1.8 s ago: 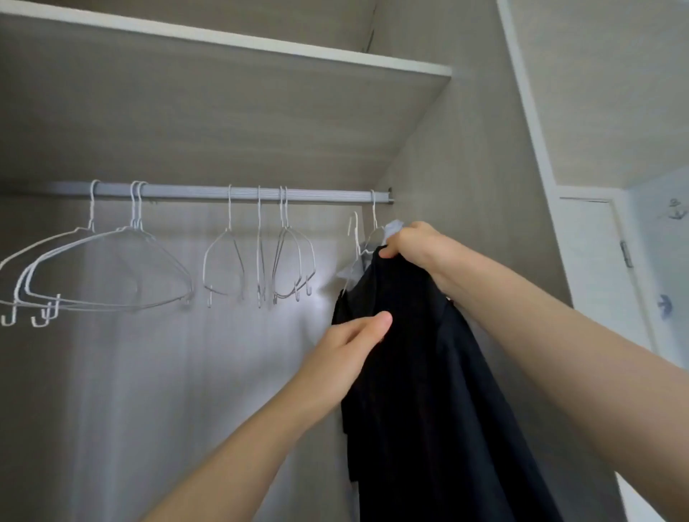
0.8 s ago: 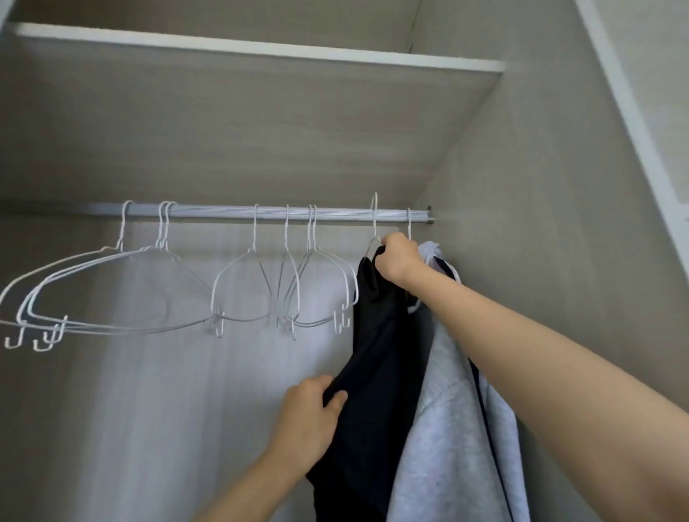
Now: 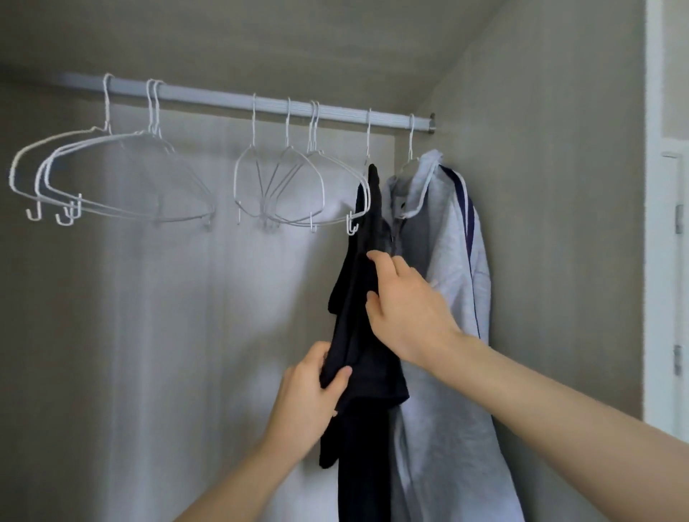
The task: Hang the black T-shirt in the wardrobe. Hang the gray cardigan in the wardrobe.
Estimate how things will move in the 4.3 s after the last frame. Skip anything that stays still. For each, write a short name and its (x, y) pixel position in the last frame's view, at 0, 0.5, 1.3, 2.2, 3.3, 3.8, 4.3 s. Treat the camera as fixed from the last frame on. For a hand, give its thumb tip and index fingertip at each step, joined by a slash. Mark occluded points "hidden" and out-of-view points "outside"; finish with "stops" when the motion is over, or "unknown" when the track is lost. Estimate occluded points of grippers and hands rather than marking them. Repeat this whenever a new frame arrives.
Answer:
black T-shirt: (364, 361) (399, 362) stops
left hand: (346, 369)/(347, 363) outside unknown
right hand: (373, 292)/(371, 247) (317, 507)/(307, 434) unknown

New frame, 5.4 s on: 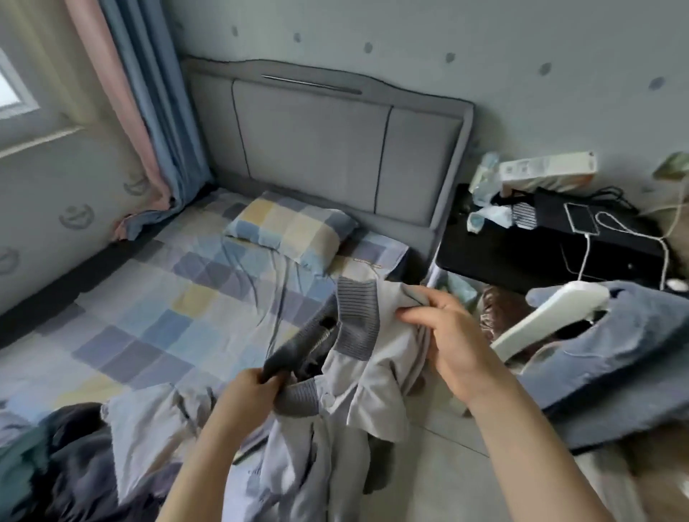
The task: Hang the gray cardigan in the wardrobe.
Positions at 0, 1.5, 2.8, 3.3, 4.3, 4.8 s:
gray cardigan jacket: (339, 409) outside outside outside outside outside
left hand: (280, 376)/(277, 395) outside unknown
right hand: (397, 316)/(374, 294) outside unknown

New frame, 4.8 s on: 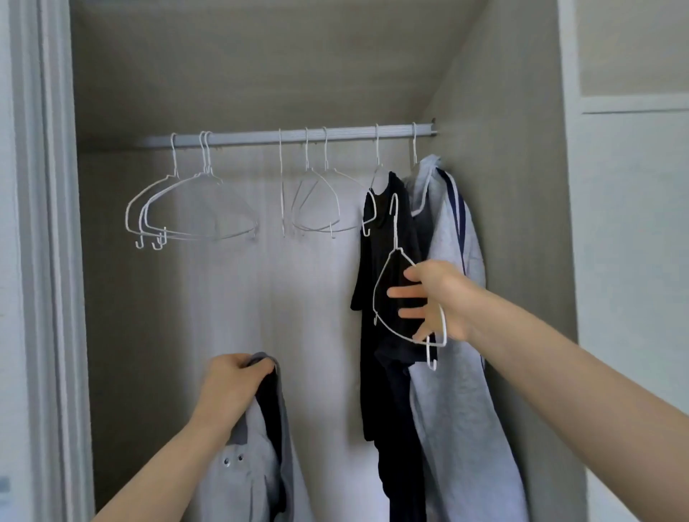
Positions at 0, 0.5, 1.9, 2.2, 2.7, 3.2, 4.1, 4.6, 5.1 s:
gray cardigan jacket: (253, 457) (258, 495) outside outside outside outside outside (348, 467) (449, 394)
white wire hanger: (407, 301) (443, 391) (421, 403) (316, 368) (366, 368) (367, 371) (307, 344) (307, 314) (404, 232)
left hand: (270, 365)/(258, 384) (264, 371)/(248, 396) (362, 291)/(338, 323) (271, 303)/(241, 346) (366, 350)/(318, 377) (292, 383)/(247, 398) (263, 356)/(206, 380) (233, 343)/(196, 375) (353, 346)/(351, 318)
right hand: (409, 275)/(401, 273) (490, 356)/(481, 365) (396, 460)/(371, 477) (480, 520)/(475, 515) (431, 387)/(426, 405) (430, 348)/(420, 362) (380, 367)/(411, 393) (439, 341)/(432, 370) (488, 230)/(468, 252)

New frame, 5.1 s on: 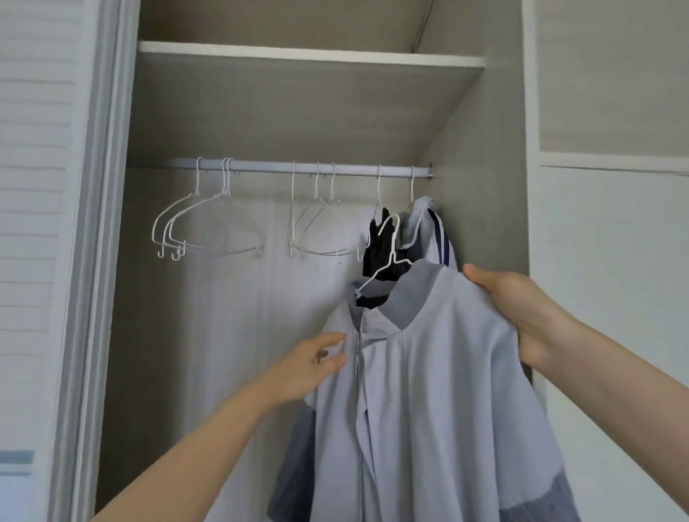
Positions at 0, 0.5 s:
gray cardigan jacket: (420, 404) (394, 361)
white wire hanger: (392, 266) (373, 209)
left hand: (343, 360)/(343, 335) (442, 379)/(398, 302)
right hand: (459, 269)/(443, 286) (398, 220)/(394, 241)

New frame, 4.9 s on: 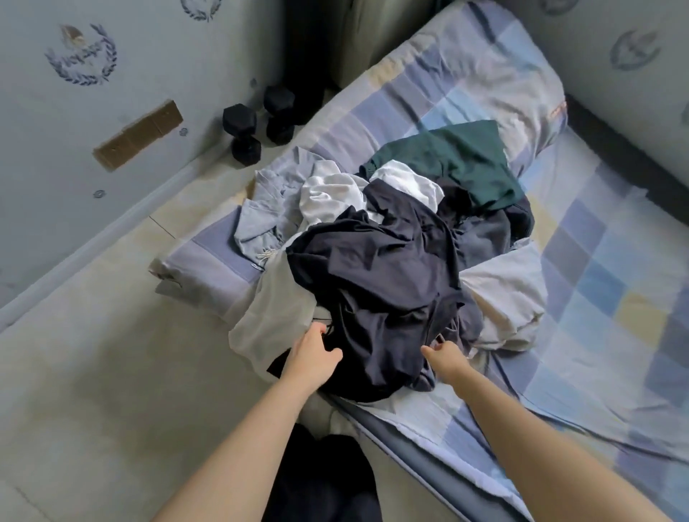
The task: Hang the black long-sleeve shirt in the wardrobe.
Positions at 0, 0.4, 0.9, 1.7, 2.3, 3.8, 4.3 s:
black long-sleeve shirt: (377, 291) (385, 285) (416, 251) (369, 317) hidden hidden hidden
left hand: (337, 348)/(323, 325) (355, 345)/(349, 353) (425, 354)/(419, 285) (369, 203)/(355, 180) unknown
right hand: (424, 349)/(435, 357) (420, 330)/(423, 335) (455, 299)/(446, 282) (465, 287)/(471, 313) unknown

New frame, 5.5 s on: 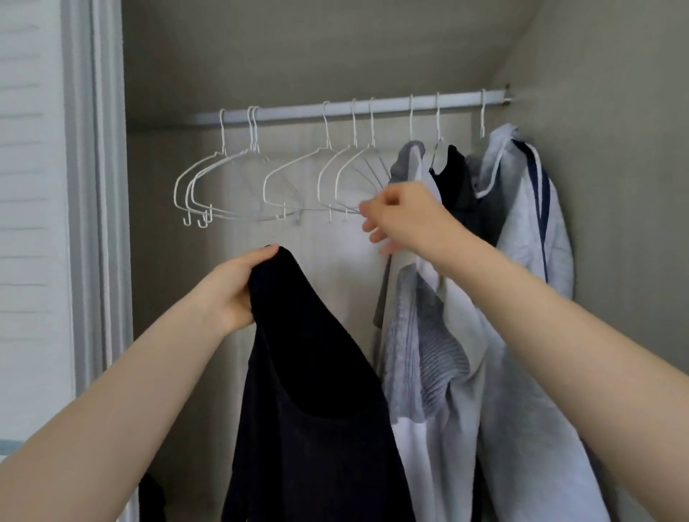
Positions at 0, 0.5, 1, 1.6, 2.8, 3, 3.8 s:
black long-sleeve shirt: (312, 409) (266, 357) (280, 360) (302, 396) (325, 369) (307, 372) (306, 390)
white wire hanger: (368, 179) (359, 182) (382, 155) (430, 257) (371, 275) (373, 274) (340, 257)
left hand: (284, 249)/(290, 261) (277, 244)/(282, 252) (282, 247)/(283, 259) (304, 266)/(303, 275) (322, 211)/(313, 225) (324, 211)/(317, 224) (300, 233)/(303, 236)
right hand: (360, 204)/(364, 220) (339, 163)/(336, 157) (374, 115)/(361, 128) (458, 223)/(443, 246) (461, 286)/(402, 290) (376, 360)/(348, 366) (417, 286)/(404, 303)

